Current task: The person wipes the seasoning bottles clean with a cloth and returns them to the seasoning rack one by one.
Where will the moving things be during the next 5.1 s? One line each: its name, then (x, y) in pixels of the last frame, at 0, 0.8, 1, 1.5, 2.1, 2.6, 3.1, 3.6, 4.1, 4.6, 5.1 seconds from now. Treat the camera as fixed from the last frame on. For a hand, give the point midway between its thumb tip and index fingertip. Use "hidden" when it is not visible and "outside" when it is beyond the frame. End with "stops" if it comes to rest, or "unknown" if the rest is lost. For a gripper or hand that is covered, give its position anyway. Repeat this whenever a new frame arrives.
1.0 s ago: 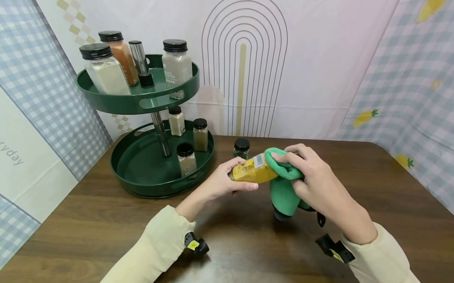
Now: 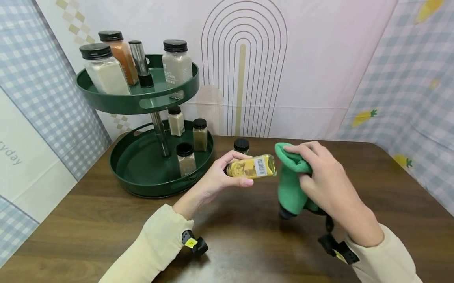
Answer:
yellow spice jar: (251, 167) (246, 165) (241, 160) (224, 159) (198, 155) (169, 152) (162, 155) (166, 159) (166, 161) (169, 162) (174, 161)
green cloth with black trim: (293, 181) (298, 197) (299, 205) (287, 217) (293, 214) stops
left hand: (253, 170) (246, 163) (239, 155) (227, 143) (202, 140) (174, 138) (166, 142) (170, 148) (171, 150) (174, 152) (178, 153)
right hand: (295, 161) (298, 185) (290, 190) (267, 204) (244, 198) (192, 186) (182, 188) (185, 185) (182, 187) (188, 185) (191, 183)

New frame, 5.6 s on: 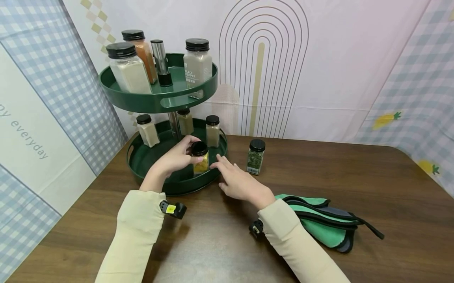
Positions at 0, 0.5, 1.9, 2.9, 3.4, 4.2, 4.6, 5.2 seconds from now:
green cloth with black trim: (321, 220) (321, 220) (310, 214) (301, 171) (301, 175) (303, 168) (298, 175) (308, 176)
green herb jar: (255, 157) (255, 157) (258, 159) (261, 180) stops
left hand: (203, 150) (204, 145) (260, 159) (272, 170) (269, 176) (266, 174) (268, 178) (268, 178)
right hand: (217, 176) (223, 174) (298, 205) (298, 158) (303, 170) (306, 161) (301, 169) (306, 171)

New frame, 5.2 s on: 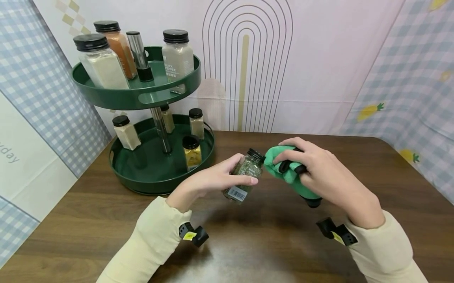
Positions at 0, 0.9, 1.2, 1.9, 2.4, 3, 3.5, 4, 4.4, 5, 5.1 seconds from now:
green cloth with black trim: (289, 171) (280, 176) (282, 177) (295, 178) (280, 175) (282, 171) (284, 176) (292, 167) (283, 174) (294, 174) (295, 167)
left hand: (255, 173) (257, 181) (258, 182) (256, 177) (254, 172) (255, 172) stops
right hand: (292, 164) (282, 165) (280, 164) (288, 161) (275, 155) (282, 153) (280, 158) (289, 151) (282, 158) (288, 156) (293, 152)

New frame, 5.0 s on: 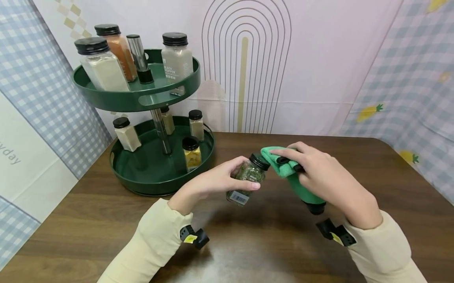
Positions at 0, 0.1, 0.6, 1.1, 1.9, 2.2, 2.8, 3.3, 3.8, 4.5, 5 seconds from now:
green cloth with black trim: (292, 175) (294, 168) (282, 172) (281, 173) (281, 198) (283, 183) (276, 174) (275, 191) (278, 205) (277, 175) (279, 185)
green herb jar: (248, 178) (248, 177) (247, 175) (248, 174) (244, 163) (245, 163) (248, 169) (247, 162) (246, 163) (247, 168) (248, 167)
left hand: (257, 175) (257, 172) (253, 163) (248, 155) (241, 145) (243, 145) (249, 151) (244, 148) (242, 146) (248, 151) (249, 152)
right hand: (287, 157) (291, 153) (283, 157) (282, 159) (275, 189) (282, 170) (279, 165) (273, 182) (272, 196) (277, 162) (276, 175)

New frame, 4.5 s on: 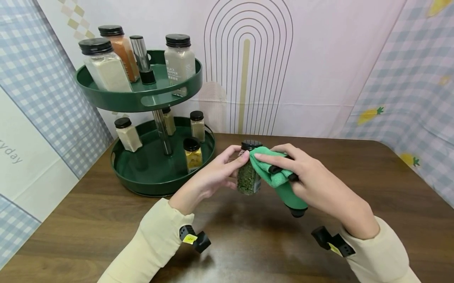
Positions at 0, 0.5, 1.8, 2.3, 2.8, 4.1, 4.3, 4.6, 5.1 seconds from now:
green cloth with black trim: (278, 176) (280, 187) (277, 178) (277, 193) (277, 204) (275, 198) (275, 204) (275, 196) (276, 183)
left hand: (249, 152) (250, 153) (249, 153) (243, 148) (241, 145) (246, 150) stops
right hand: (278, 163) (278, 176) (275, 164) (272, 183) (272, 192) (270, 189) (270, 196) (274, 185) (275, 174)

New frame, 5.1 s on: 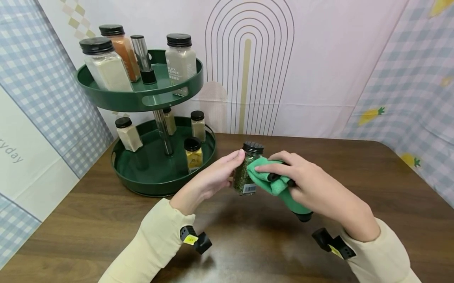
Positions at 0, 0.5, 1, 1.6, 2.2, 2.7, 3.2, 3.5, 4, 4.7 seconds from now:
green cloth with black trim: (277, 183) (276, 206) (285, 174) (277, 197) (288, 185) (283, 174) (279, 183) (278, 191) (280, 201) (284, 177)
right hand: (276, 174) (269, 196) (284, 162) (270, 186) (284, 171) (284, 158) (278, 170) (273, 180) (274, 192) (286, 160)

